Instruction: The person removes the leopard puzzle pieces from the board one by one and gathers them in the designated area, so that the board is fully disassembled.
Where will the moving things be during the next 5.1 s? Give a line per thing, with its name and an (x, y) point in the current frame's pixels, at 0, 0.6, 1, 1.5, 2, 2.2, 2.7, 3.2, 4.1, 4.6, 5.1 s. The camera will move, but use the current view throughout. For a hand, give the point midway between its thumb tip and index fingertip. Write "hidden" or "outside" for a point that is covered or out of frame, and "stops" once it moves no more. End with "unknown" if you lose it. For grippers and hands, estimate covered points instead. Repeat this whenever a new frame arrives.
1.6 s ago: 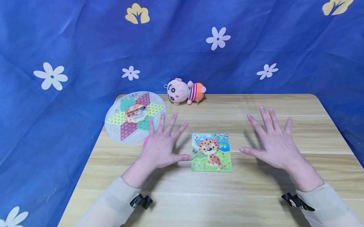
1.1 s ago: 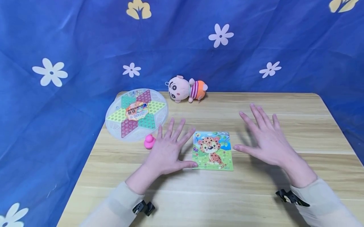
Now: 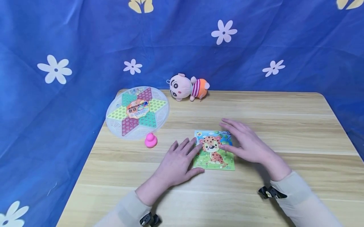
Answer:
right hand: (211, 136) (203, 137) (200, 138) (199, 137) (197, 136) (194, 136) (191, 138) stops

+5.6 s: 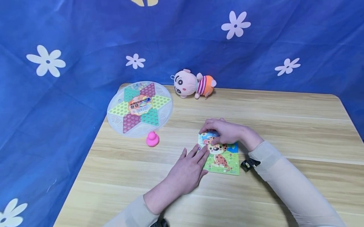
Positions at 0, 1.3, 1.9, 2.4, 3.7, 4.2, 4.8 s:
corner puzzle piece with bee and leopard ear: (206, 137) (207, 138) (207, 137) (208, 136) (218, 135) (236, 134) (264, 133)
right hand: (195, 139) (196, 139) (195, 138) (196, 138) (206, 134) (226, 133) (254, 132)

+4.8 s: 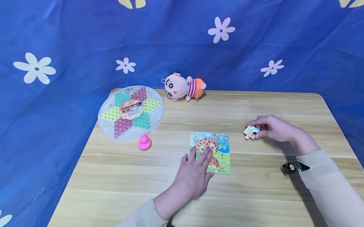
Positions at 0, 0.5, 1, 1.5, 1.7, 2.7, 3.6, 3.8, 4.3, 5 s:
right hand: (242, 132) (244, 128) (242, 133) (241, 133) (241, 132) (225, 133) (205, 140) (202, 139) (199, 141) (199, 142)

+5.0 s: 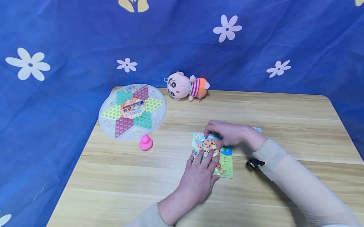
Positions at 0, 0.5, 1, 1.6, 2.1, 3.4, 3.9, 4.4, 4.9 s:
puzzle piece with spotted leopard forehead: (212, 142) (212, 142) (212, 142) (212, 142) (212, 142) (212, 142) (213, 140) (222, 136) (237, 133)
right hand: (201, 143) (201, 143) (201, 143) (201, 143) (202, 143) (203, 142) (204, 139) (213, 135) (227, 132)

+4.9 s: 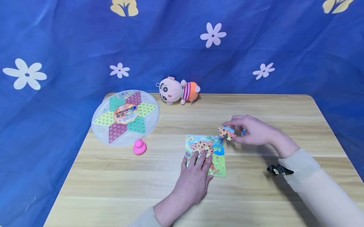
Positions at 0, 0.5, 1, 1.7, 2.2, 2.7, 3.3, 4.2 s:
puzzle piece with spotted leopard forehead: (226, 132) (248, 127) (264, 128) (267, 130) (265, 132) stops
right hand: (218, 132) (240, 126) (256, 126) (260, 129) (258, 131) (258, 132) (252, 129) (205, 144)

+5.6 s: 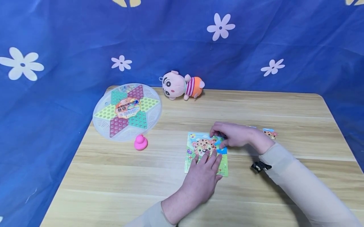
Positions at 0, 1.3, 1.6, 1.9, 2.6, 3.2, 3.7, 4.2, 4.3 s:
corner puzzle piece with sky and leaves: (220, 141) (220, 141) (220, 141) (220, 142) (220, 142) (221, 139) (231, 136) (250, 134) (253, 133)
right hand: (206, 143) (207, 143) (208, 143) (209, 143) (209, 143) (212, 140) (223, 136) (242, 135) (246, 134)

